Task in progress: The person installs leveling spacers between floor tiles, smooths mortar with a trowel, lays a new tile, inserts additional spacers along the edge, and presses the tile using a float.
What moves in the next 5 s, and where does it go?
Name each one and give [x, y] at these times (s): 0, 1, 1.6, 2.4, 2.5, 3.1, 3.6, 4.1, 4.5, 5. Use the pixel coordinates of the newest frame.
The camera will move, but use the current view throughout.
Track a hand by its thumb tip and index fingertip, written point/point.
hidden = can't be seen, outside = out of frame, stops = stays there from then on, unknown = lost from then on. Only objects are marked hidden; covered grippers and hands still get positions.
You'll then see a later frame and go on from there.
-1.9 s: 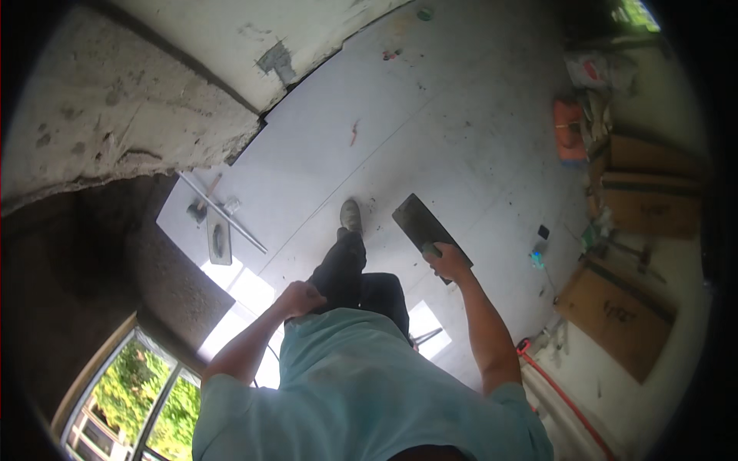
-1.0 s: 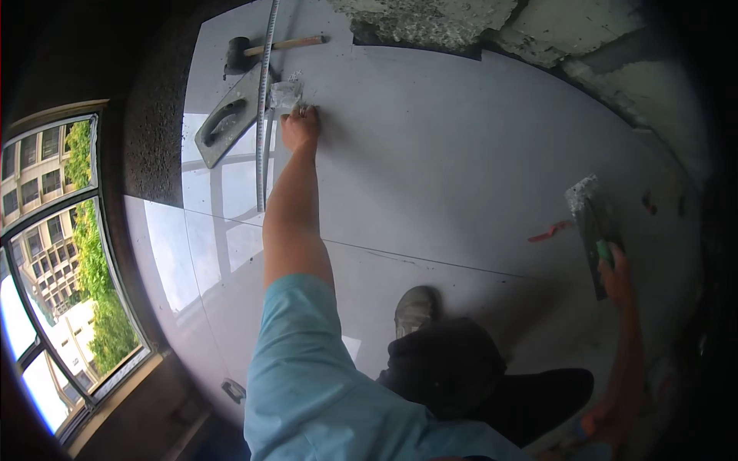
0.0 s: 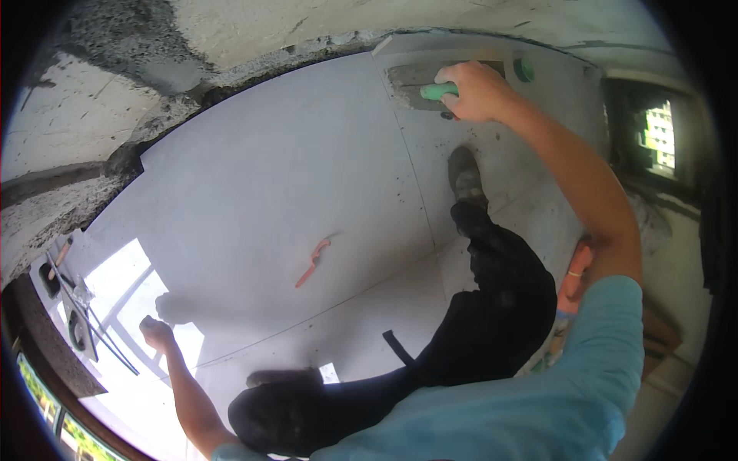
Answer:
steel trowel with green handle: [441, 88] [446, 52] [451, 111] [451, 111] [451, 111] [428, 105] [412, 110] [397, 113] [390, 117] [381, 122]
tiny tile spacer: hidden hidden [362, 123] [427, 40] [429, 31] hidden hidden hidden hidden hidden
left hand: [149, 318]/[149, 318] [361, 123]/[358, 124] [352, 127]/[353, 127] [424, 46]/[413, 46] [433, 38]/[423, 38] [416, 117]/[403, 101] [391, 121]/[378, 108] [374, 121]/[362, 112] [364, 123]/[350, 113] [352, 126]/[339, 117]
right hand: [447, 98]/[444, 86] [414, 91]/[406, 93] [413, 116]/[404, 118] [444, 45]/[428, 33] [445, 36]/[429, 31] [393, 71]/[394, 71] [383, 72]/[378, 73] stops

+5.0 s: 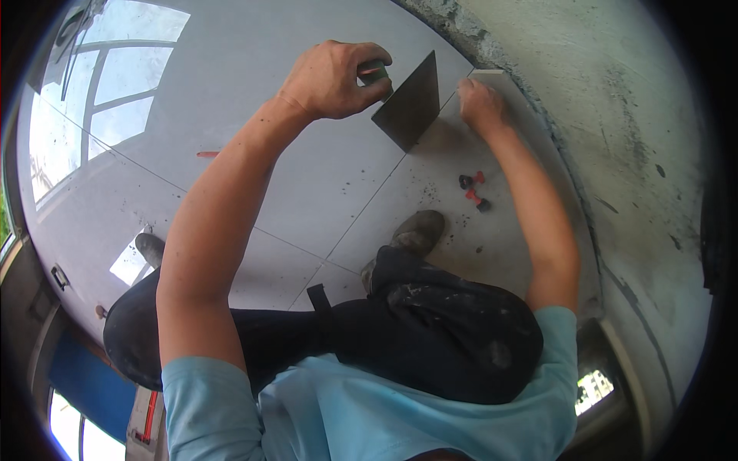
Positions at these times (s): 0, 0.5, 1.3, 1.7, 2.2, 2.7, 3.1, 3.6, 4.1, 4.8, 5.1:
steel trowel with green handle: [404, 101] [406, 97] [398, 97] [405, 100] [503, 179] [388, 134] [281, 117] [289, 100] stops
red and black tile leveler: [470, 180] [470, 180] [470, 180] [470, 180] [476, 192] [480, 203] [486, 182] [468, 167] [429, 179] [480, 116] [469, 105]
left hand: [380, 79]/[381, 63] [378, 79]/[380, 63] [375, 76]/[376, 60] [382, 81]/[382, 66] [464, 154]/[477, 135] [373, 86]/[339, 81] [279, 72]/[253, 75] [314, 79]/[314, 71] [414, 184]/[412, 172] [433, 125]/[445, 99] [420, 135]/[438, 115]
right hand: [467, 91]/[465, 90] [467, 93]/[463, 90] [460, 90]/[464, 91] [462, 93]/[461, 92] [451, 172]/[457, 164] [465, 204]/[475, 191] [462, 187]/[477, 173] [449, 167]/[465, 161] [429, 182]/[433, 169] [486, 121]/[484, 128] [477, 109]/[481, 112]

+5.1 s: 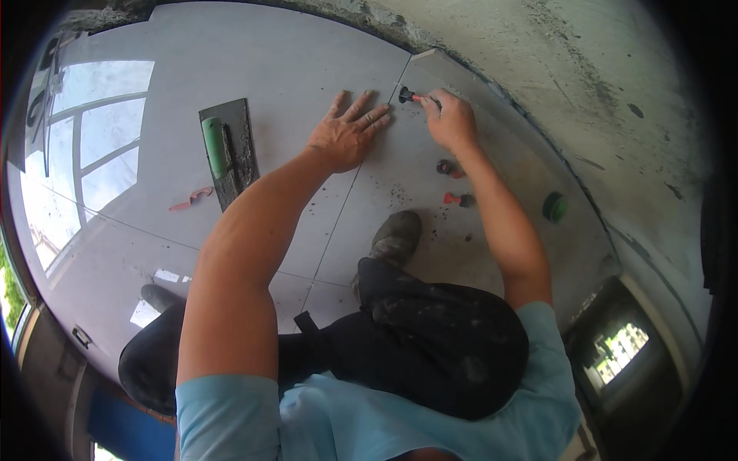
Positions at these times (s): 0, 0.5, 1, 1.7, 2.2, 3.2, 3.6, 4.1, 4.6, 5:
red and black tile leveler: [412, 97] [395, 99] [401, 96] [403, 98] [396, 97] [391, 103] [390, 100] [400, 109] [397, 97] [394, 103]
left hand: [373, 139]/[387, 114] [363, 164]/[379, 134] [384, 107]/[407, 64] [378, 102]/[388, 79] [382, 104]/[386, 93] [355, 114]/[349, 106] [349, 108]/[347, 97] [387, 111]/[393, 107] [377, 98]/[377, 97] [375, 103]/[376, 103]
right hand: [425, 97]/[431, 99] [409, 97]/[418, 99] [394, 103]/[400, 106] [399, 103]/[396, 97] [400, 104]/[398, 103] [400, 109]/[399, 110] [398, 97]/[399, 97] [399, 103]/[409, 108] [389, 104]/[388, 97] [380, 113]/[384, 103]

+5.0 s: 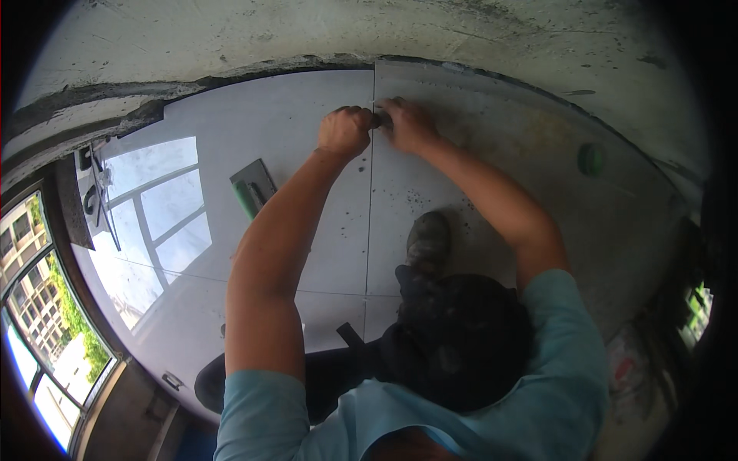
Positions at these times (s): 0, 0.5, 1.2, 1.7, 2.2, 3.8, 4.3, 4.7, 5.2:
red plastic hook wrench: [240, 249] [240, 249] [240, 249] [240, 249] [240, 249] hidden hidden hidden [447, 148]
red and black tile leveler: [377, 119] [380, 114] hidden hidden [384, 114] [389, 112] [392, 124] [391, 132] [385, 132]
left hand: [367, 123]/[369, 123] [370, 120]/[371, 122] [389, 121]/[387, 120] [389, 117]/[388, 116] [247, 242]/[240, 234] [373, 118]/[381, 118] [375, 122]/[376, 118] [376, 126]/[378, 119] [362, 289]/[370, 268]
right hand: [377, 130]/[378, 120] [383, 122]/[377, 110] [390, 115]/[394, 109] [390, 116]/[400, 106] [406, 158]/[414, 150] [395, 115]/[396, 113] [389, 122]/[390, 122] [392, 127]/[395, 126] [459, 152]/[472, 139]

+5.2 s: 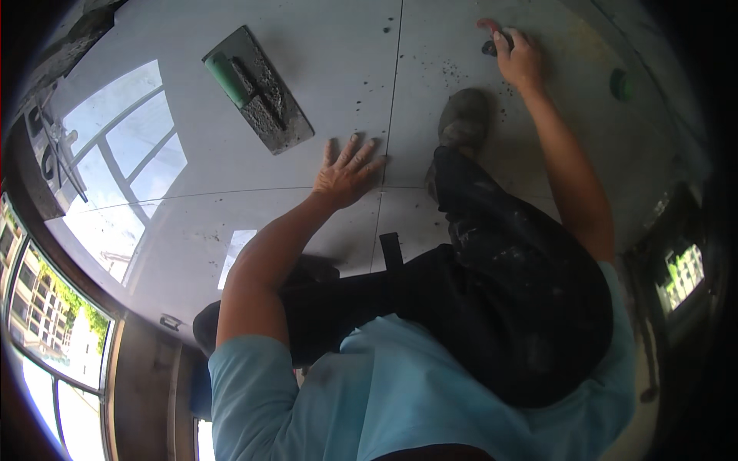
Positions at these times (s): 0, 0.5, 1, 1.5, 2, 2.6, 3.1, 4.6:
red plastic hook wrench: [489, 28] [432, 69] [439, 185] [411, 185] [394, 197] [389, 202] [408, 218] [456, 230]
red and black tile leveler: [494, 46] [503, 96] [454, 161] [410, 217] [388, 214] [383, 218] [391, 227] [427, 232]
left hand: [376, 183]/[385, 157] [393, 184]/[399, 153] [378, 175]/[386, 155] [391, 200]/[397, 190] [378, 209]/[375, 199] [373, 223]/[371, 218] [373, 226]/[374, 220] [410, 218]/[406, 228]
right hand: [495, 36]/[508, 27] [453, 74]/[472, 63] [440, 197]/[453, 190] [409, 220]/[406, 210] [393, 219]/[396, 204] [384, 225]/[386, 210] [394, 235]/[392, 221] [432, 229]/[424, 221]

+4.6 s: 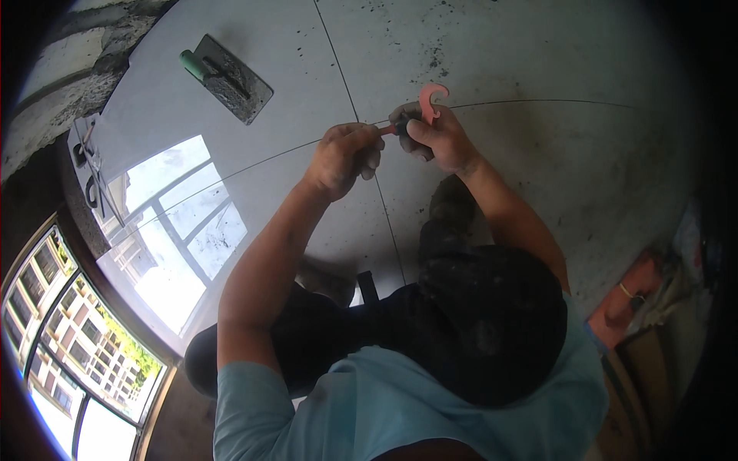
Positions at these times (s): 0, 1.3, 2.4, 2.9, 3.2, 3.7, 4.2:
red plastic hook wrench: [430, 106] [405, 107] [423, 98] [416, 101] [433, 69] stops
red and black tile leveler: [395, 127] [385, 125] [349, 110] [355, 112] [356, 110] [364, 103] [370, 104]
left hand: [373, 123]/[380, 144] [374, 130]/[374, 134] [344, 106]/[332, 123] [336, 121]/[335, 122] [338, 125]/[342, 125] [344, 117]/[356, 115] [354, 122]/[356, 123]
right hand: [407, 126]/[396, 124] [403, 119]/[395, 117] [422, 109]/[427, 100] [425, 113]/[426, 104] [366, 113]/[361, 106] [365, 118]/[363, 105] [373, 108]/[367, 105]

